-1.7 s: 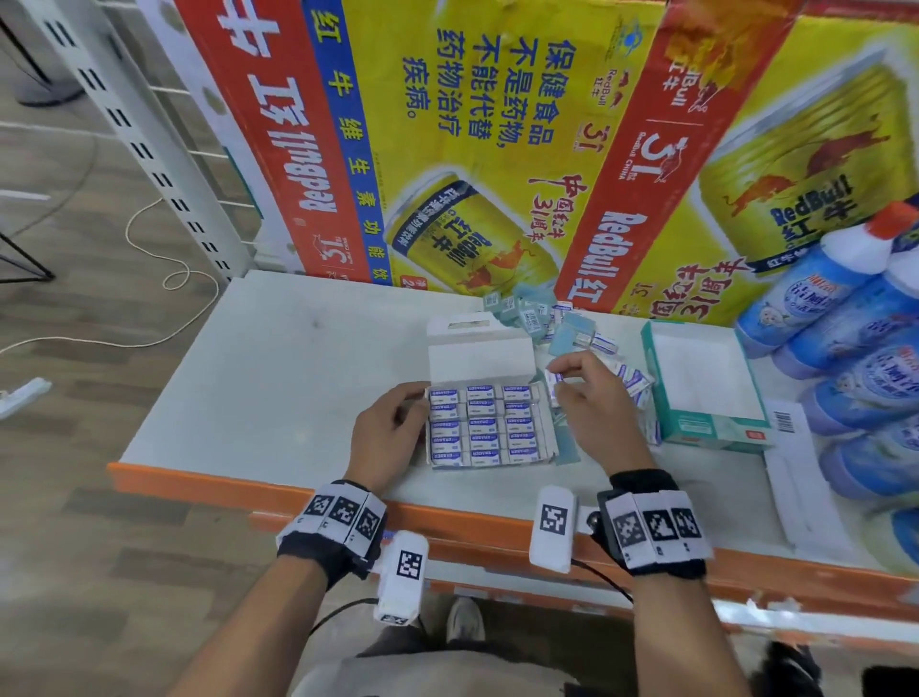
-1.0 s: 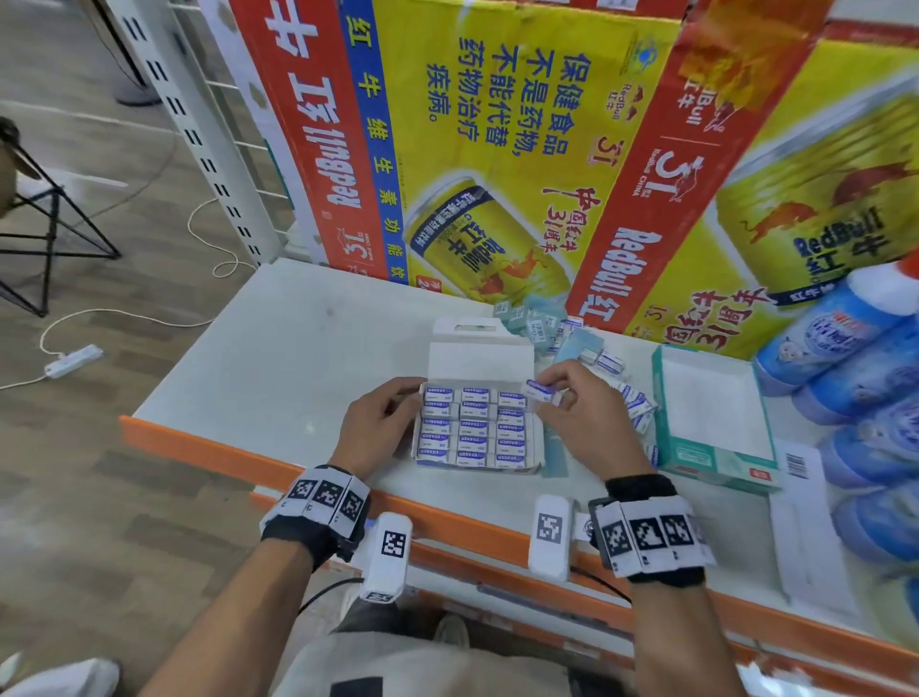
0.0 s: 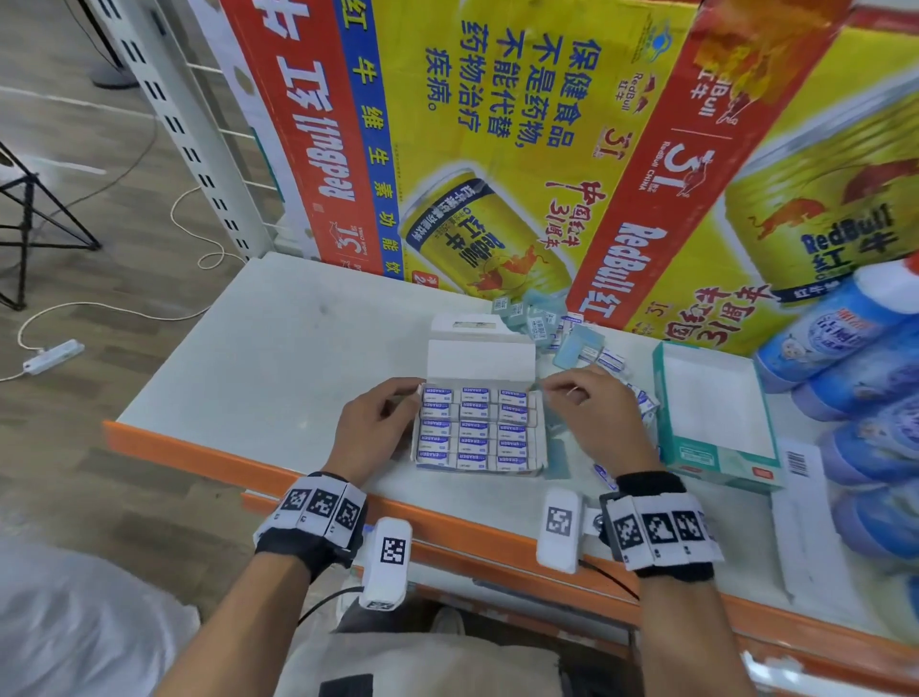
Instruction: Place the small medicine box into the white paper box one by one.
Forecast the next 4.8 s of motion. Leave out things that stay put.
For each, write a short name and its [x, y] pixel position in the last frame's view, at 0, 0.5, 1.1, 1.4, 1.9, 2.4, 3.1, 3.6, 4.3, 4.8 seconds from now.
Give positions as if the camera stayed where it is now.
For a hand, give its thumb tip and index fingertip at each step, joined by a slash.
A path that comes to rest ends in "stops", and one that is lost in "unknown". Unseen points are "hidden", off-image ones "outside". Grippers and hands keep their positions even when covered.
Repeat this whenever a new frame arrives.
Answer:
small blue-and-white medicine box: hidden [627, 446] [566, 416] [521, 409] [436, 415] stops
small blue-and-white medicine box: hidden hidden hidden hidden hidden hidden hidden [502, 422] [473, 410] [474, 411]
left hand: [415, 395]/[428, 386] [416, 394]/[425, 389] [417, 393]/[425, 390] [414, 394]/[426, 392] [413, 396]/[424, 392] [413, 402]/[418, 388] [404, 417]/[411, 398] [405, 421]/[411, 410] [405, 421]/[408, 422] [402, 420]/[407, 424]
right hand: [549, 392]/[539, 386] [601, 459]/[615, 437] [578, 424]/[594, 425] [536, 424]/[544, 422] [461, 428]/[448, 428] [519, 410]/[512, 414] [597, 460]/[593, 452] [526, 428]/[518, 423] [495, 428]/[488, 429] [547, 400]/[541, 402]

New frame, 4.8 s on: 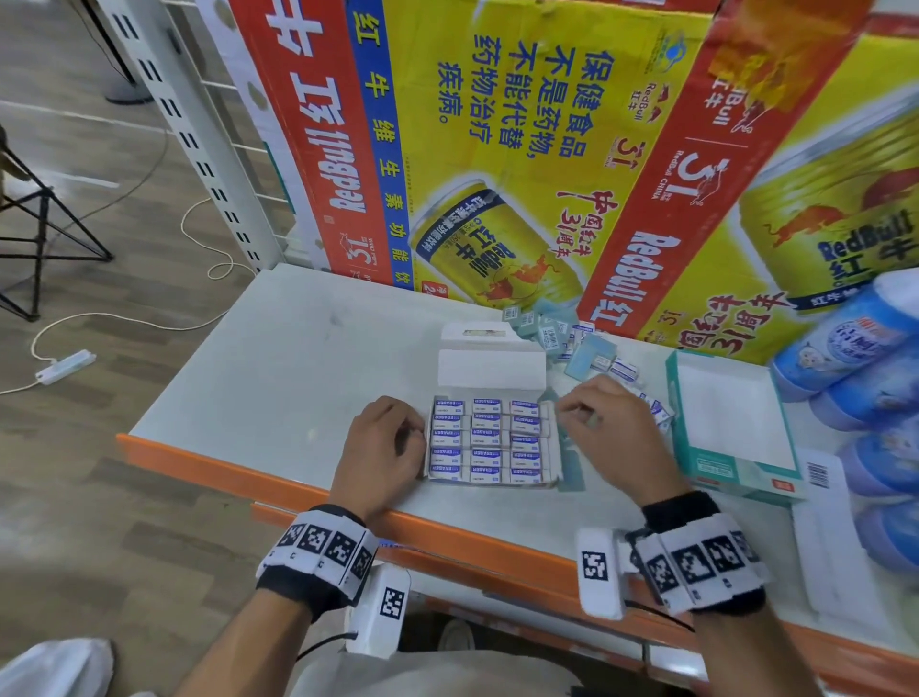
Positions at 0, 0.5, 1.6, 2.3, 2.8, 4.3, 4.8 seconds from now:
small blue-and-white medicine box: hidden [614, 441] [538, 430] [522, 423] stops
small blue-and-white medicine box: hidden hidden hidden hidden [640, 411] [507, 433] [444, 439]
right hand: [561, 412]/[554, 413] [615, 451]/[601, 417] [544, 442]/[546, 435] [529, 441]/[526, 442] [654, 424]/[637, 399] [495, 439]/[502, 430] [462, 456]/[454, 453]

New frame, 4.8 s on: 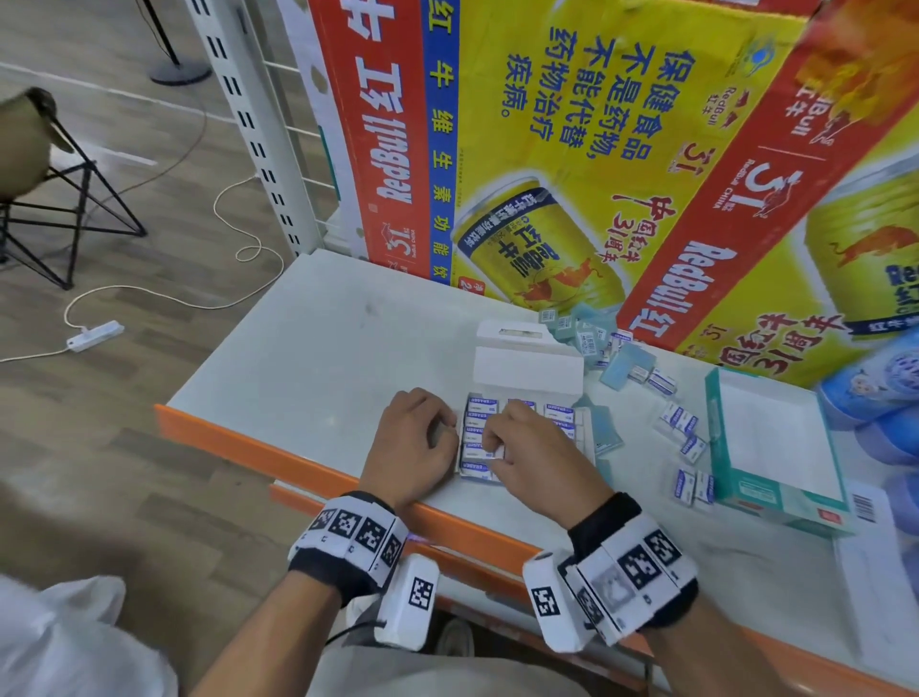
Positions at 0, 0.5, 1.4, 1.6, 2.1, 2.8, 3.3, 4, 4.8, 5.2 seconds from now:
small blue-and-white medicine box: hidden hidden hidden hidden [676, 475] [602, 436] [558, 441] [517, 439] stops
right hand: [495, 456]/[488, 452] [492, 449]/[489, 456] [670, 389]/[644, 368] [698, 427]/[673, 429] [679, 485]/[666, 469] [594, 443]/[611, 433] [548, 451]/[557, 444] [536, 463]/[534, 460] [663, 419]/[651, 399] [651, 446]/[649, 419]

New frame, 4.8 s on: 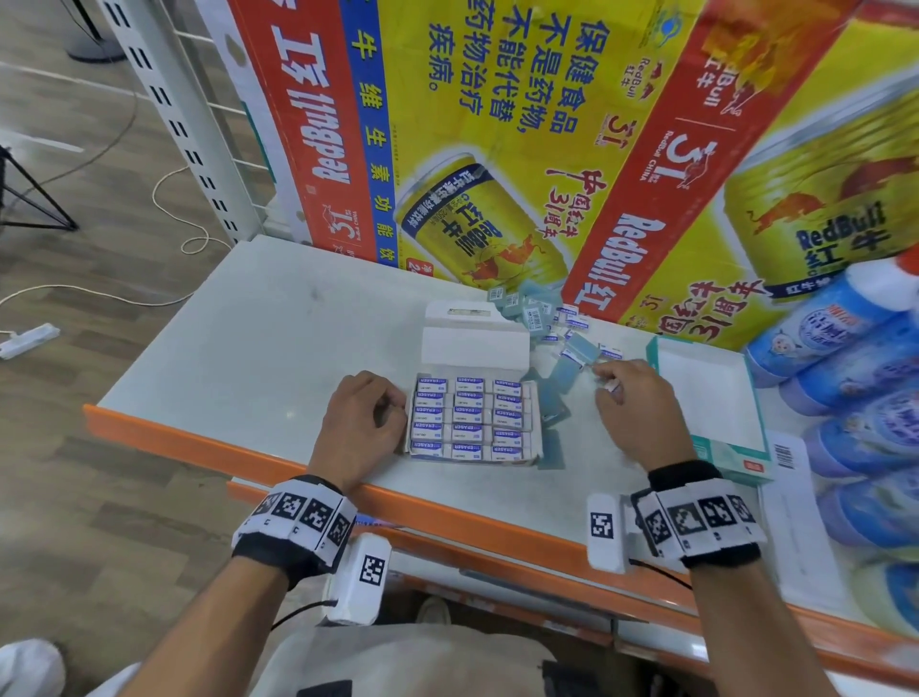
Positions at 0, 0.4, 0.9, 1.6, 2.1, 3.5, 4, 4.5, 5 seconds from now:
small blue-and-white medicine box: [609, 384] [602, 399] [575, 381] [511, 431] [503, 418] stops
right hand: [604, 387]/[594, 369] [595, 413]/[594, 388] [562, 388]/[559, 377] [526, 437]/[521, 430] [515, 435]/[514, 433] [519, 385]/[520, 377] [459, 439]/[449, 438] [447, 444]/[442, 451] [527, 401]/[515, 401]

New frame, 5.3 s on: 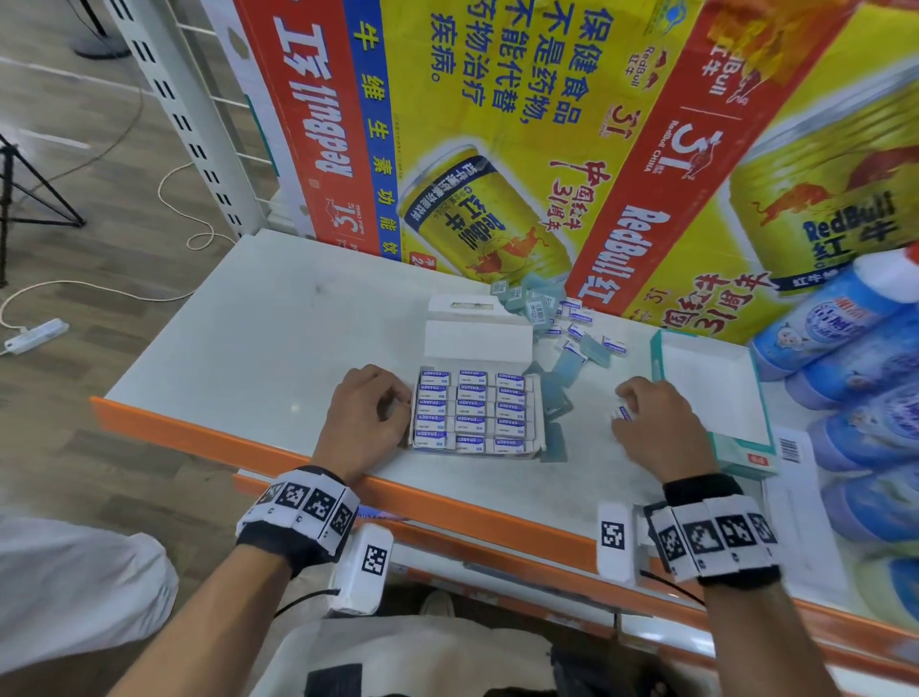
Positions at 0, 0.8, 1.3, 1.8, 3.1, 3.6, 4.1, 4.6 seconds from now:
small blue-and-white medicine box: [626, 412] [509, 413] [468, 425] stops
small blue-and-white medicine box: [645, 409] [645, 409] [645, 409] [645, 409] [606, 412] [527, 421] [511, 440] [506, 428]
right hand: [620, 419]/[619, 393] [506, 419]/[500, 409] [488, 429]/[474, 430] [483, 435]/[474, 437] [606, 414]/[594, 380] [543, 425]/[541, 417] [531, 441]/[525, 440] [533, 429]/[515, 439]

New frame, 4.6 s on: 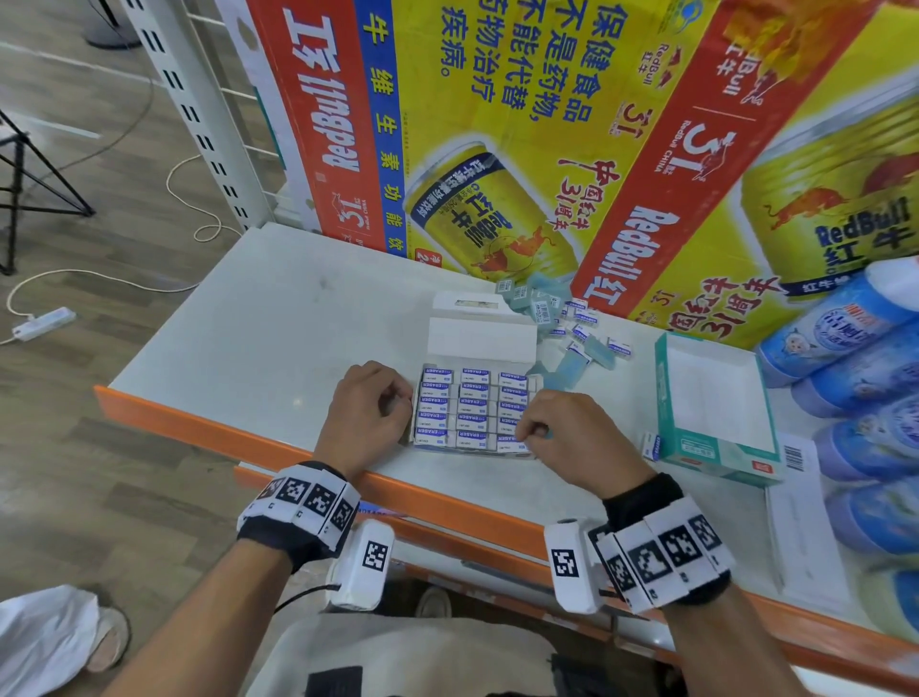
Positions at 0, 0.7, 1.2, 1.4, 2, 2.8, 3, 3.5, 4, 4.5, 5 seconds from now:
small blue-and-white medicine box: hidden hidden hidden [569, 336] [462, 370] [435, 366] stops
small blue-and-white medicine box: hidden hidden hidden hidden hidden hidden hidden hidden [575, 352] [538, 345] [481, 370]
left hand: [401, 401]/[407, 403] [412, 391]/[407, 402] [412, 389]/[408, 403] [413, 387]/[411, 391] [413, 385]/[427, 362] [417, 386]/[417, 342] [412, 389]/[415, 335] [412, 387]/[429, 368] stops
right hand: [535, 430]/[517, 439] [613, 393]/[602, 362] [572, 361]/[575, 344] [580, 342]/[568, 332] [481, 379]/[484, 380] [456, 368]/[448, 368] [525, 336]/[514, 341] [588, 342]/[575, 346] [587, 358]/[572, 355] [544, 355]/[537, 334] [491, 374]/[491, 363]

